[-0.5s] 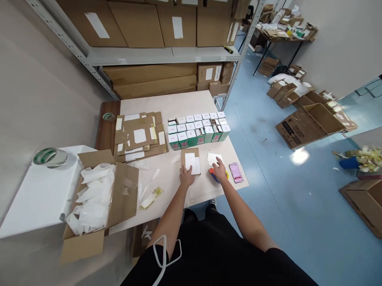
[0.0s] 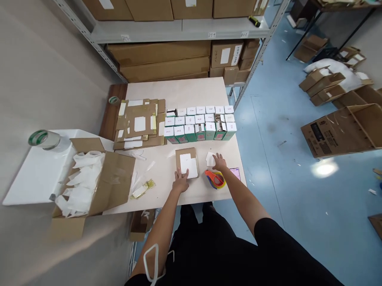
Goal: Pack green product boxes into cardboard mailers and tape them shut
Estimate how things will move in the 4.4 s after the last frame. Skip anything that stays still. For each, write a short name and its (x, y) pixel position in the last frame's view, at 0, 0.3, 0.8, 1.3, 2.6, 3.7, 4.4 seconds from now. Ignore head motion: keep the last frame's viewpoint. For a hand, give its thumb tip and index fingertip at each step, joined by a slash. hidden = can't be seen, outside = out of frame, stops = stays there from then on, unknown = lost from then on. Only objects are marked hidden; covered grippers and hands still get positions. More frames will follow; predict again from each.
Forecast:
white adhesive label: (211, 159) (211, 159) (212, 158) (210, 158) hidden (215, 159) (218, 157)
left hand: (189, 185)/(187, 170) (189, 186)/(187, 170) (189, 186)/(187, 170) (189, 186)/(187, 170) (190, 186)/(189, 169) (208, 159)/(207, 159) (219, 160)/(220, 155)

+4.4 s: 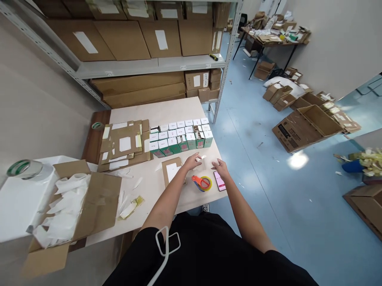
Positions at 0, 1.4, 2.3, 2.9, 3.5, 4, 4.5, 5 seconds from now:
white adhesive label: (199, 160) (178, 167) (162, 169) (164, 177) (152, 175) (162, 180) (171, 175) (162, 180)
spare white label sheets: hidden (192, 163) (197, 163) (201, 163) stops
left hand: (201, 163)/(202, 159) (172, 165)/(171, 167) (154, 171)/(153, 173) (166, 183)/(166, 180) (158, 182)/(159, 179) (164, 183)/(155, 178) (160, 181)/(169, 181) (155, 183)/(160, 184)
right hand: (211, 162)/(211, 162) (189, 167)/(194, 166) (195, 161)/(195, 159) (170, 176)/(173, 178) (167, 182)/(169, 183) (166, 182)/(169, 183) (170, 181)/(171, 182) (168, 179)/(172, 180)

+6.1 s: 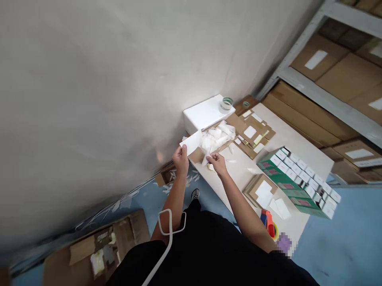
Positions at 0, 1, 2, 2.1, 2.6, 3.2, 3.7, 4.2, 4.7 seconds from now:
small taped cardboard mailer: (261, 191) (261, 191) (261, 191) (261, 191) (261, 191) (261, 191) (260, 185) (250, 174) (259, 170)
white adhesive label: (192, 143) (163, 145) (265, 180) (264, 184) (258, 188) (256, 187) (256, 189) hidden hidden
left hand: (185, 145)/(188, 149) (164, 152)/(167, 155) (260, 183)/(256, 181) (257, 185)/(255, 183) (250, 189)/(249, 188) (250, 189)/(247, 185) (251, 191)/(253, 183) unknown
right hand: (206, 157)/(209, 158) (178, 149)/(178, 154) (265, 187)/(262, 188) (262, 189)/(262, 189) (256, 194)/(259, 194) (255, 193)/(258, 194) (269, 202)/(268, 202) (248, 185)/(251, 183) (258, 181)/(260, 177)

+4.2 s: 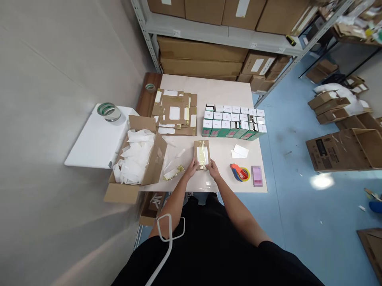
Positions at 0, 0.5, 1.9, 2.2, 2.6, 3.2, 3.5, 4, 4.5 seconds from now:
small taped cardboard mailer: (202, 154) (202, 148) outside outside outside hidden hidden hidden hidden
right hand: (207, 165)/(209, 158) (208, 158)/(209, 151) outside outside outside outside outside (196, 185)/(188, 171) (208, 151)/(207, 134)

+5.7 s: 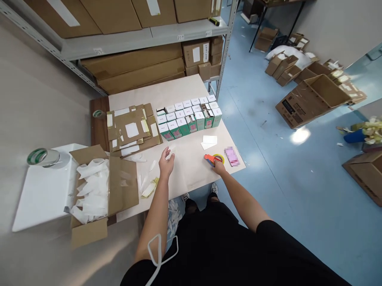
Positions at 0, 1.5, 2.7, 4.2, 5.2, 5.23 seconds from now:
orange and blue tape dispenser: hidden (170, 147) (125, 161) (64, 195) (50, 197) (50, 197)
left hand: (174, 154)/(169, 147) (149, 149)/(155, 151) outside outside (167, 118)/(168, 111) (172, 117)/(173, 111)

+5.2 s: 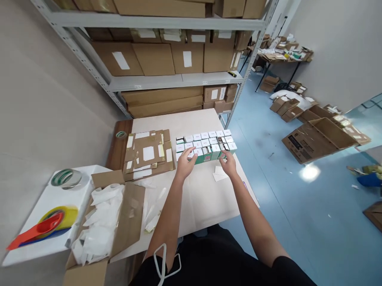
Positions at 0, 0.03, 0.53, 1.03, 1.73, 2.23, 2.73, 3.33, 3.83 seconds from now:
green product box with white top: (231, 149) (231, 149) (230, 148) (229, 151) (231, 155) (202, 170) (189, 188) (188, 189) (186, 190)
left hand: (196, 154)/(197, 147) (200, 153)/(201, 147) (231, 152)/(231, 146) (229, 158)/(231, 152) (229, 162)/(232, 155) (195, 179)/(198, 169) (182, 198)/(181, 186) stops
right hand: (221, 158)/(220, 151) (223, 157)/(222, 150) (235, 153)/(236, 145) (234, 156)/(233, 147) unknown

